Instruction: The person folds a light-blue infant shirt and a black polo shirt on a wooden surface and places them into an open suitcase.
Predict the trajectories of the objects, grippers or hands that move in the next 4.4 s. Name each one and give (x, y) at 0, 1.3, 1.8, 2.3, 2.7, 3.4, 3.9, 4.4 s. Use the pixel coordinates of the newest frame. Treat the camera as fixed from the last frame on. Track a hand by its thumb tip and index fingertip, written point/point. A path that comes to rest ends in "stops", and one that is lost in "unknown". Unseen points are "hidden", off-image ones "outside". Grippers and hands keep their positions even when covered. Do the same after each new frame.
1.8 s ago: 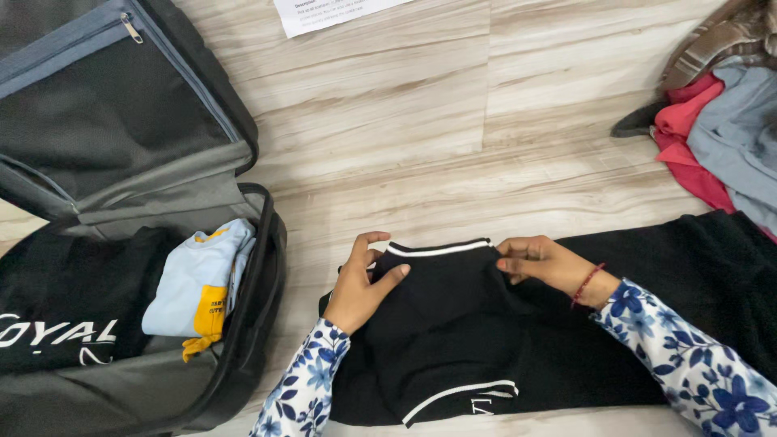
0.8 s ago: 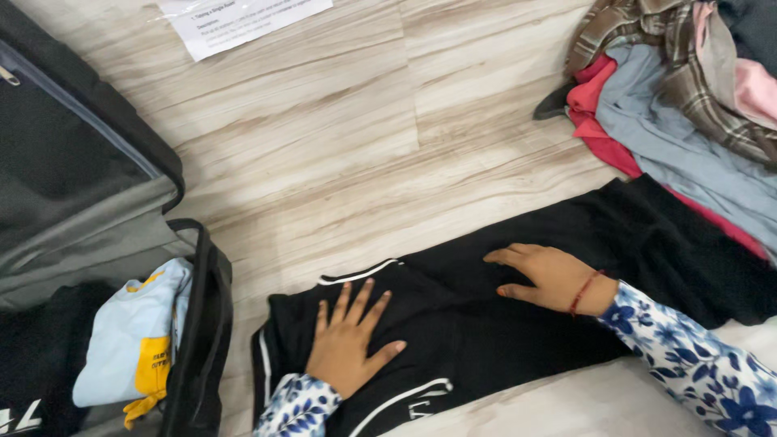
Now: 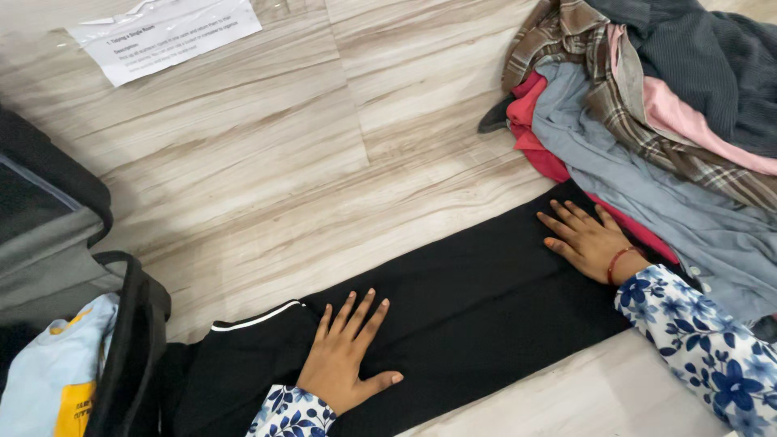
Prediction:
black polo shirt with white trim: (437, 322) (440, 320) (412, 334) (354, 359) (339, 368) (368, 360) (377, 344) (385, 340)
left hand: (405, 376)/(386, 301) (410, 396)/(389, 306) (420, 389)/(394, 307) (415, 392)/(386, 314) (310, 308)/(297, 290) (412, 386)/(372, 309) (397, 353)/(372, 315) (397, 352)/(375, 310)
right hand: (551, 248)/(543, 216) (603, 214)/(607, 199) (525, 203)/(531, 171) (406, 311)/(396, 283) (341, 374)/(338, 320) (447, 271)/(438, 233) (450, 243)/(446, 233) (457, 231)/(460, 230)

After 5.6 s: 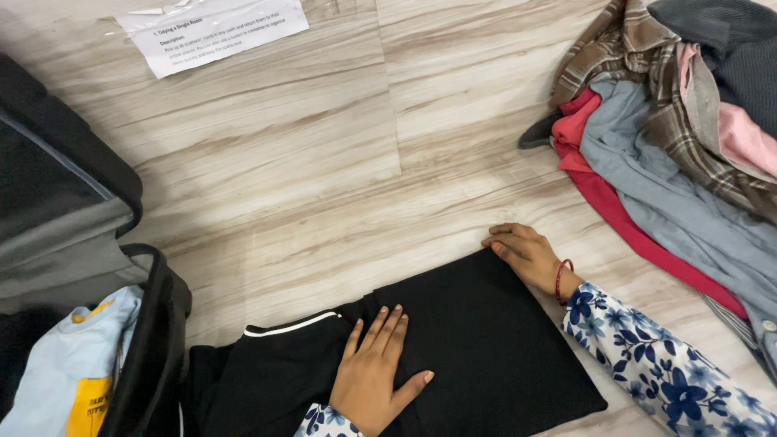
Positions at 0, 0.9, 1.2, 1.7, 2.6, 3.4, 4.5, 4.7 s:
black polo shirt with white trim: (407, 358) (411, 360) (410, 359) (413, 360) (412, 361) (415, 359) (399, 368) (403, 374)
left hand: (430, 373)/(399, 316) (433, 373)/(402, 318) (433, 372)/(402, 318) (433, 375)/(403, 319) (434, 376)/(404, 320) (434, 376)/(403, 318) (450, 414)/(419, 329) (429, 414)/(385, 322)
right hand: (498, 247)/(489, 241) (475, 256)/(481, 254) (472, 251)/(487, 248) (481, 241)/(488, 248) (470, 262)/(481, 257) (439, 309)/(433, 263) (496, 284)/(513, 244) (517, 308)/(531, 274)

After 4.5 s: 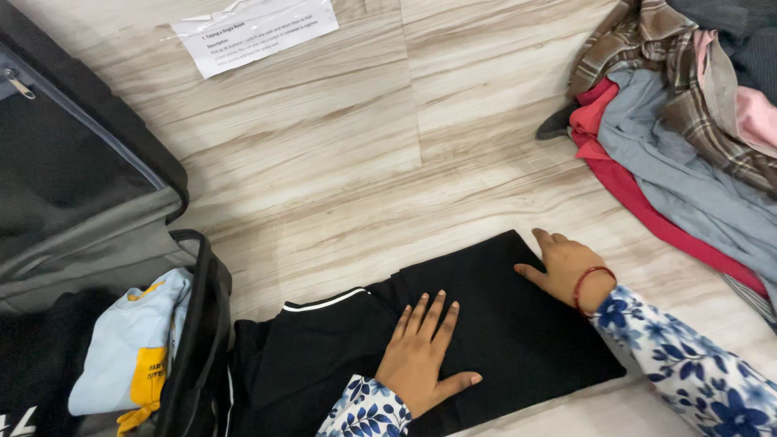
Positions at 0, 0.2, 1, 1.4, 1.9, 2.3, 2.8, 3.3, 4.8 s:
black polo shirt with white trim: (431, 340) (435, 345) (468, 303) (410, 338) (377, 357) (381, 356) (386, 349) (380, 358) (386, 246)
left hand: (482, 377)/(451, 303) (463, 376)/(419, 296) (498, 375)/(486, 323) (505, 418)/(488, 381) (483, 406)/(477, 403) (481, 431)/(484, 423) (298, 310)/(279, 306) (297, 331)/(270, 300) (300, 317)/(287, 292)
right hand: (521, 265)/(538, 227) (542, 286)/(555, 256) (552, 204)/(526, 179) (335, 282)/(338, 286) (287, 349)/(291, 350) (367, 292)/(356, 275) (416, 273)/(420, 237) (401, 288)/(396, 255) (394, 229)/(375, 183)

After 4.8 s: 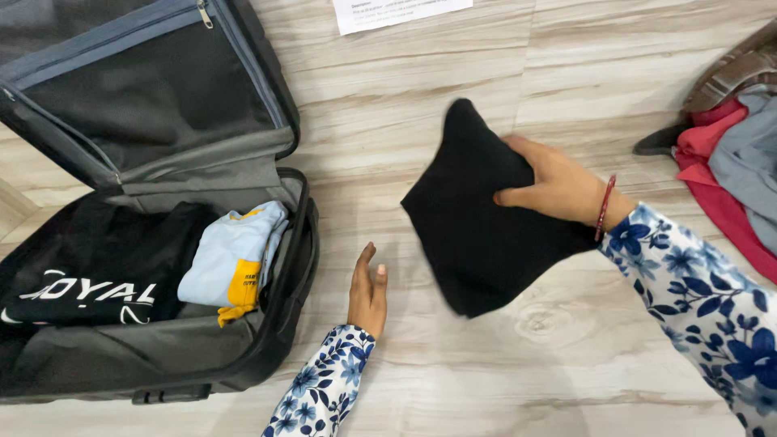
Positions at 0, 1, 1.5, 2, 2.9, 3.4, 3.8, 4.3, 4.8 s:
black polo shirt with white trim: (486, 216) (523, 329) (529, 324) (528, 322) (528, 330) (524, 329) (522, 336) (322, 250) (225, 249)
left hand: (383, 266)/(370, 244) (477, 385)/(446, 317) (522, 329)/(492, 266) (464, 274)/(447, 249) (452, 273)/(430, 240) (459, 342)/(425, 287) (461, 354)/(447, 324) (240, 271)/(245, 217) (173, 270)/(144, 229)
right hand: (499, 201)/(488, 156) (568, 336)/(562, 300) (542, 325)/(553, 264) (581, 270)/(592, 235) (569, 274)/(579, 257) (568, 312)/(572, 286) (569, 341)/(562, 269) (384, 243)/(379, 162) (255, 247)/(251, 180)

